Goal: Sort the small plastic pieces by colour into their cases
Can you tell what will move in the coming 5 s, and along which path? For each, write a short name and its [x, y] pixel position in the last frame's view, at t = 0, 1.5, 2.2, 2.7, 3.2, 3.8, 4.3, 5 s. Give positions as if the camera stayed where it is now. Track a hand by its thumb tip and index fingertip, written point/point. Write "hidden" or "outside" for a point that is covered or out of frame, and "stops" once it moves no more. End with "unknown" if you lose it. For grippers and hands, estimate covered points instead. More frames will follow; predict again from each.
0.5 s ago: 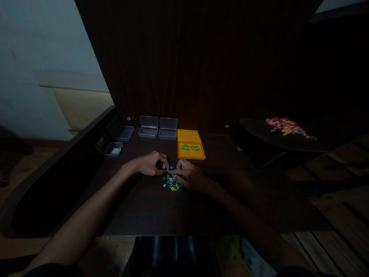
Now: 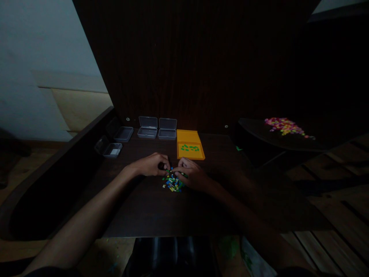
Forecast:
small green plastic piece: hidden hidden [170, 167] [172, 163] [168, 156] [191, 149] [190, 149] [187, 149]
left hand: [167, 174]/[169, 172] [168, 170]/[170, 173] [166, 169]/[170, 174] [164, 167]/[170, 170] [163, 157]/[169, 160] [187, 152]/[191, 154] [184, 152]/[190, 154] [180, 151]/[189, 150]
right hand: [176, 174]/[172, 173] [180, 170]/[177, 170] [180, 170]/[176, 170] [180, 170]/[177, 170] [179, 171]/[176, 171] [177, 177]/[174, 175] [185, 165]/[181, 164] [190, 160]/[188, 149]

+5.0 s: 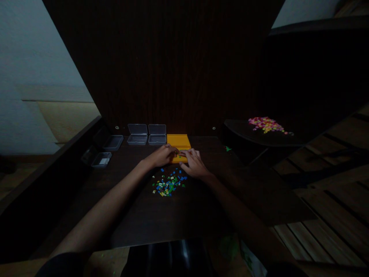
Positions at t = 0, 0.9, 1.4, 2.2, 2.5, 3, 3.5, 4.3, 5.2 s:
small green plastic piece: hidden hidden hidden hidden hidden [175, 176] [175, 176] [190, 154] [187, 154]
left hand: [170, 155]/[179, 154] [162, 156]/[173, 151] [162, 177]/[165, 177] [161, 179]/[163, 180] stops
right hand: [180, 163]/[178, 153] [180, 163]/[178, 152] [174, 175]/[167, 171] [177, 175]/[174, 177] [176, 176]/[174, 178] [175, 176]/[175, 178] [176, 176]/[175, 177] [191, 154]/[190, 156] [190, 155]/[187, 155]

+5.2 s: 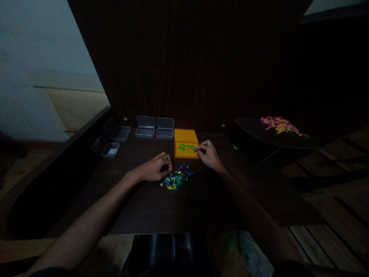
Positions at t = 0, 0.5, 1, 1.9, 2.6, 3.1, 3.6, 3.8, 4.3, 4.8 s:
small green plastic piece: hidden hidden hidden [172, 164] [173, 160] [183, 151] [186, 148] [185, 148] [185, 148] hidden
small green plastic piece: hidden hidden hidden [175, 172] [180, 163] [199, 146] [195, 150] stops
left hand: [168, 172]/[170, 173] [169, 171]/[171, 173] [170, 169]/[172, 170] [171, 164]/[172, 166] [171, 161]/[173, 163] [181, 152]/[185, 154] [182, 152]/[186, 151] [181, 152]/[186, 150] [182, 150]/[185, 149] [171, 159]/[176, 158]
right hand: [198, 151]/[195, 151] [180, 170]/[178, 172] [178, 174]/[177, 174] [178, 175]/[175, 174] [182, 164]/[180, 165] [200, 147]/[198, 147] [197, 151]/[194, 151] stops

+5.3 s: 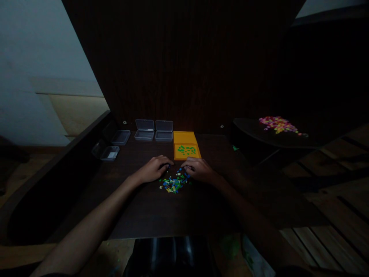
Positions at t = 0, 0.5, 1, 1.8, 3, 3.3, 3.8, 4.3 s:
small green plastic piece: hidden hidden hidden hidden hidden [176, 177] [175, 175] [176, 157]
left hand: [169, 166]/[175, 166] [161, 163]/[166, 162] [172, 172]/[176, 174] [177, 177]/[180, 180] [174, 179]/[176, 180] [174, 179]/[177, 180] [175, 174]/[176, 176] [175, 157]/[176, 158]
right hand: [186, 168]/[181, 169] [185, 176]/[182, 175] [184, 178]/[183, 178] [185, 180]/[181, 177] [183, 178]/[183, 178] [182, 173]/[182, 174] [182, 179]/[179, 179] [182, 179]/[179, 180]

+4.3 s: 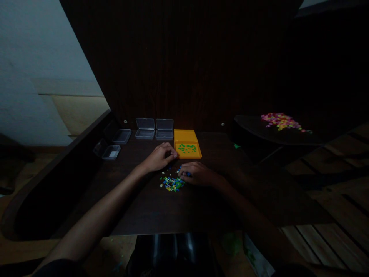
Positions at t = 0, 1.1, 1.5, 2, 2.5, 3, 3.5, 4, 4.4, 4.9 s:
small green plastic piece: [176, 155] [178, 149] [186, 150] [180, 147] [181, 147] hidden hidden hidden hidden hidden
small green plastic piece: [180, 176] [186, 156] [188, 153] [198, 146] [195, 148] [196, 148] [197, 147] [196, 145] [195, 144] hidden
left hand: [175, 155]/[176, 157] [177, 142]/[178, 145] [189, 152]/[188, 152] [179, 149]/[181, 147] [178, 151]/[181, 148] [170, 146]/[174, 145] [163, 150]/[166, 148] [163, 150]/[167, 149] [164, 150]/[167, 149] [170, 163]/[174, 163]
right hand: [182, 177]/[179, 178] [187, 157]/[186, 158] [189, 154]/[188, 154] [198, 147]/[195, 146] [196, 147]/[196, 148] [197, 148]/[195, 148] [198, 148]/[196, 147] [197, 145]/[195, 145] [198, 145]/[194, 144] [186, 173]/[182, 174]

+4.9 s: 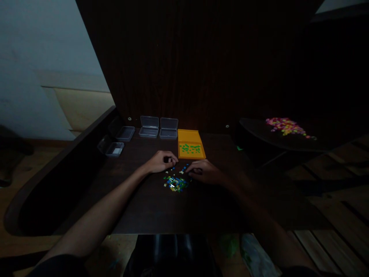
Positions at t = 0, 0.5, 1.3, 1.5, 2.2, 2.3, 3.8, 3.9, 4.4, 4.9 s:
small green plastic piece: hidden hidden hidden hidden hidden hidden hidden hidden [183, 178] [189, 166]
left hand: [175, 163]/[178, 163] [174, 168]/[180, 166] [164, 183]/[165, 177] [163, 183]/[165, 178] [162, 182]/[166, 178] [162, 182]/[166, 178] [174, 159]/[173, 157] [174, 158]/[172, 156] [173, 154]/[172, 153] [172, 153]/[171, 152]
right hand: [190, 174]/[186, 175] [186, 179]/[180, 178] [186, 181]/[182, 178] [185, 182]/[181, 180] [187, 182]/[182, 180] [186, 182]/[182, 181] [186, 183]/[183, 181] [186, 183]/[182, 180] [185, 182]/[184, 181] [191, 168]/[189, 167]

